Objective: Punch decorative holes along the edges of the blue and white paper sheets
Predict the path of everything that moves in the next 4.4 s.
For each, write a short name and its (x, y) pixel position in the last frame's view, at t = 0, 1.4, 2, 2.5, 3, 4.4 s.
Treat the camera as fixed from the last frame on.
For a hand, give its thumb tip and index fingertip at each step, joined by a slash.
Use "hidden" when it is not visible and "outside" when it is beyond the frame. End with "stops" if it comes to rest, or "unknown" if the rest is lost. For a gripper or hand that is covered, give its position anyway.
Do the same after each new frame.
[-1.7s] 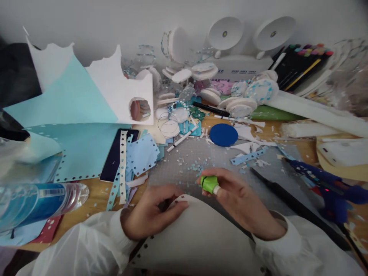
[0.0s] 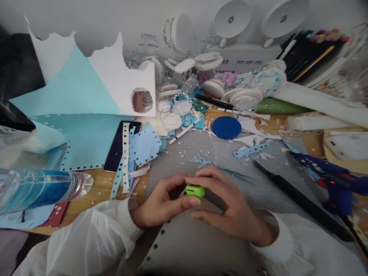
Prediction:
white paper sheet with punched edges: (195, 242) (189, 233) (188, 233) (188, 233) (190, 235) (190, 243)
left hand: (200, 201)/(199, 192) (188, 195)/(173, 206) (187, 191)/(177, 201) (188, 193)/(183, 200) (187, 193)/(184, 201) (207, 219)/(186, 202)
right hand: (193, 208)/(187, 182) (203, 196)/(195, 181) (202, 201)/(196, 177) (201, 201)/(194, 177) (192, 205)/(189, 182) (192, 202)/(193, 198)

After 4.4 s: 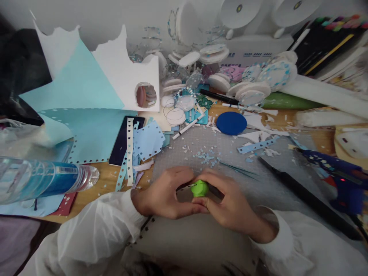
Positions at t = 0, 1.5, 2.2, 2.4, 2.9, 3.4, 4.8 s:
small green craft punch: (200, 189) (214, 161) (212, 177) (207, 178) (202, 181) (202, 182) (199, 181)
white paper sheet with punched edges: (193, 234) (197, 221) (195, 219) (195, 219) (194, 220) (194, 222) (192, 223)
left hand: (209, 212)/(189, 195) (191, 177)/(188, 184) (188, 176)/(188, 182) (189, 177)/(189, 182) (190, 181)/(194, 182) (190, 182)/(195, 184) (198, 190)/(205, 169)
right hand: (195, 195)/(196, 192) (210, 170)/(208, 155) (206, 192)/(209, 170) (203, 189)/(205, 169) (198, 194)/(196, 171) (197, 196)/(195, 176) (193, 189)/(195, 181)

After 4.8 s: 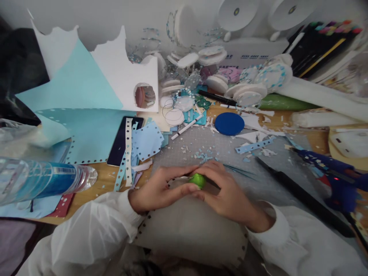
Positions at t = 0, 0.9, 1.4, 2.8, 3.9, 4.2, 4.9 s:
small green craft punch: (198, 181) (206, 176) (200, 182) (199, 182) (205, 179) (204, 180) (202, 184)
left hand: (197, 189)/(203, 168) (187, 177)/(191, 173) (187, 179)/(192, 177) (191, 180)/(200, 170) (187, 176)/(190, 175) (188, 180)/(192, 180) (188, 180)/(192, 179)
right hand: (192, 188)/(193, 181) (201, 185)/(196, 165) (196, 193)/(192, 172) (192, 192)/(193, 179) (202, 189)/(196, 173) (200, 191)/(194, 173) (197, 191)/(199, 186)

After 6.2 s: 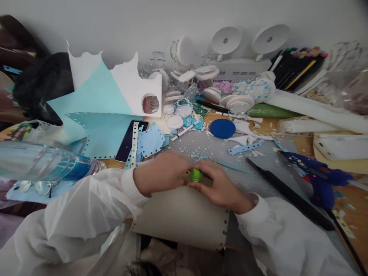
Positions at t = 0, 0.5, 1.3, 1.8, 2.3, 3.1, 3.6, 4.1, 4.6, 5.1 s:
small green craft punch: (195, 176) (194, 177) (205, 159) (202, 172) (197, 180) (198, 180) (198, 175) (207, 157) (197, 176) (197, 180)
left hand: (187, 180)/(184, 176) (185, 176)/(182, 182) (182, 179)/(178, 184) (185, 173)/(182, 183) (184, 177)/(184, 184) (201, 196)/(188, 177) (198, 187)/(191, 173) (191, 180)/(186, 170) (188, 177)/(184, 180) (193, 194)/(188, 177)
right hand: (189, 183)/(192, 177) (190, 186)/(190, 178) (199, 165)/(197, 154) (196, 180)/(192, 165) (193, 191)/(187, 174) (193, 184)/(195, 180) (196, 181)/(195, 178) (201, 164)/(202, 154) (195, 186)/(191, 171) (193, 185)/(194, 178)

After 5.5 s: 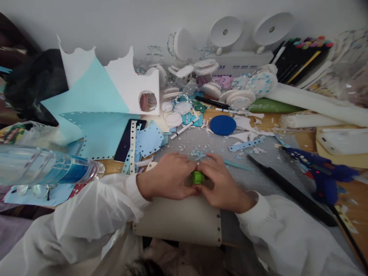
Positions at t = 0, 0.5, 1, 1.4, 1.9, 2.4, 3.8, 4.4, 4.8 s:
small green craft punch: (197, 177) (207, 156) (198, 174) (199, 177) (198, 176) (209, 154) (200, 177) (212, 159) (203, 172)
white paper sheet with punched edges: (177, 211) (175, 209) (173, 209) (173, 210) (172, 210) (172, 206) (170, 211) (168, 207) (166, 208)
left hand: (197, 189)/(190, 176) (193, 188)/(187, 173) (187, 178)/(183, 180) (192, 186)/(187, 177) (199, 190)/(190, 174) (198, 195)/(185, 168) (203, 192)/(191, 174) (196, 193)/(187, 170) (188, 177)/(183, 177)
right hand: (196, 183)/(197, 178) (201, 165)/(201, 154) (196, 185)/(191, 169) (195, 184)/(195, 175) (198, 181)/(196, 178) (203, 161)/(205, 152) (198, 181)/(196, 176) (204, 166)/(205, 157) (200, 180)/(197, 166)

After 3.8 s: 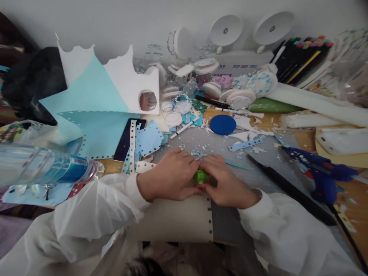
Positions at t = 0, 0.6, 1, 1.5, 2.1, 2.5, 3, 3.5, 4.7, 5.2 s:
small green craft punch: (200, 176) (212, 159) (203, 171) (201, 175) (201, 175) (210, 149) (205, 151) (214, 146) (210, 148) (210, 148)
white paper sheet with punched edges: (170, 211) (168, 206) (166, 207) (166, 207) (166, 211) (162, 221) (159, 223) (149, 231) (180, 235) (188, 236)
left hand: (203, 192)/(191, 173) (195, 192)/(187, 170) (188, 177)/(183, 177) (193, 178)/(189, 174) (202, 195)/(191, 172) (191, 187)/(184, 188) (176, 193)/(181, 199) (161, 200)/(162, 205) (183, 200)/(186, 194) (180, 189)/(185, 190)
right hand: (198, 181)/(196, 176) (204, 166)/(205, 156) (200, 179)/(197, 165) (197, 182)/(197, 173) (198, 183)/(196, 173) (212, 149)/(202, 145) (208, 149)/(197, 147) (220, 140)/(202, 145) (223, 202)/(223, 204) (200, 193)/(197, 190)

